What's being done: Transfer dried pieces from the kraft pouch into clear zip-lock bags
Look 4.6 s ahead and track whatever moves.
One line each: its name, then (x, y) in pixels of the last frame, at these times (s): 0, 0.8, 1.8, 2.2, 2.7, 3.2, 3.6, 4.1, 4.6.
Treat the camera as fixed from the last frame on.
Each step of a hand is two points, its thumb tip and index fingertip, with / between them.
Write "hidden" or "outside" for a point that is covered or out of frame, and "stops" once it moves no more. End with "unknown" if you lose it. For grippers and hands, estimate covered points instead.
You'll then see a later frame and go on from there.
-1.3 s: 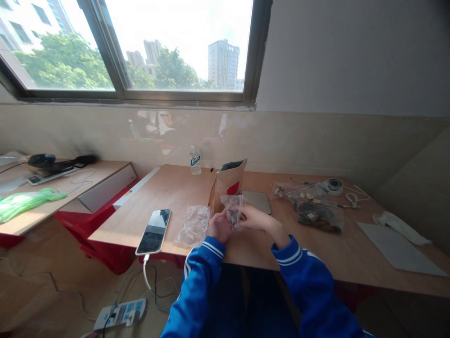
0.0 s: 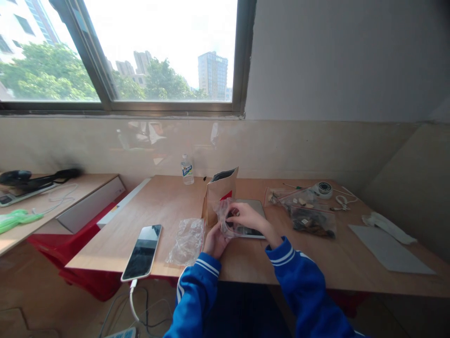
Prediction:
clear zip-lock bag with red seal: (225, 219) (230, 221) (231, 221) (231, 222) (230, 221) (229, 219) (235, 215) (231, 225) (229, 227)
dark dried pieces: (230, 217) (233, 165) (226, 173) (226, 175) hidden hidden hidden hidden hidden
dark dried pieces: hidden hidden hidden hidden hidden hidden (241, 224) (231, 226) (232, 228)
left hand: (222, 221)/(228, 215) (220, 224)/(228, 216) (221, 224)/(229, 216) (222, 224)/(228, 216) (221, 223)/(229, 216) (222, 231)/(227, 214) (230, 229)/(228, 215) (228, 225)/(228, 222) (227, 226)/(224, 227)
right hand: (228, 220)/(226, 217) (229, 169)/(231, 166) (226, 174)/(224, 173) (227, 177)/(218, 172) (218, 176)/(211, 174) (238, 192)/(232, 196) (235, 233)/(228, 217) (230, 234)/(225, 218) (225, 225)/(222, 218)

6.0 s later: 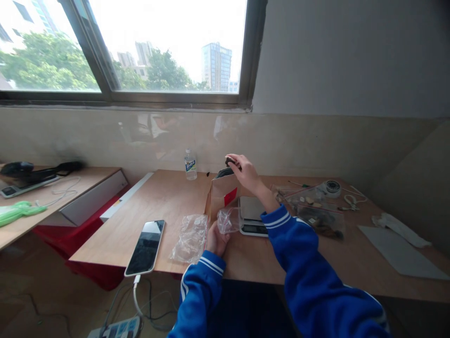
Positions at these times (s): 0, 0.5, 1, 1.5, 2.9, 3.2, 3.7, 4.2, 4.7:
clear zip-lock bag with red seal: (228, 221) (227, 220) (227, 220) (227, 223) (244, 236) (258, 244) (247, 240) (217, 241) (205, 239)
dark dried pieces: (232, 162) (225, 174) (225, 174) hidden hidden hidden hidden hidden hidden
left hand: (222, 220)/(226, 217) (221, 219)/(225, 216) (221, 219)/(225, 217) (222, 219)/(226, 217) (240, 225)/(242, 224) (247, 242)/(243, 242) (237, 248)/(233, 242) (211, 235)/(209, 231) (203, 228)/(201, 223)
right hand: (228, 162)/(225, 157) (227, 171)/(220, 169) (226, 173)/(224, 177) (228, 169)/(221, 162) (259, 227)/(262, 216) (278, 231)/(282, 221) (253, 251)/(249, 239) (258, 256)/(249, 244) (304, 235)/(300, 228)

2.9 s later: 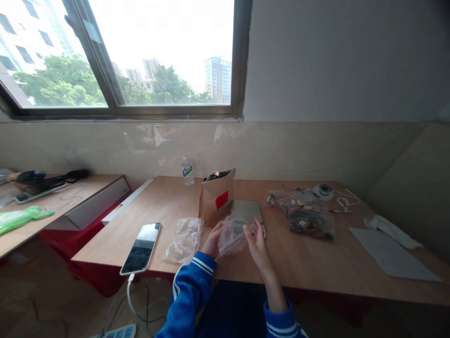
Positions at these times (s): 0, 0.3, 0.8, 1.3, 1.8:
clear zip-lock bag with red seal: (233, 237) (244, 243) (234, 239) (207, 241) (196, 240)
left hand: (228, 225)/(231, 225) (233, 240)/(230, 242) (224, 246)/(221, 242) (200, 235)/(200, 232) (194, 229)/(194, 225)
right hand: (246, 227)/(252, 217) (262, 230)/(268, 221) (237, 249)/(237, 239) (241, 253)/(236, 244) (291, 234)/(288, 228)

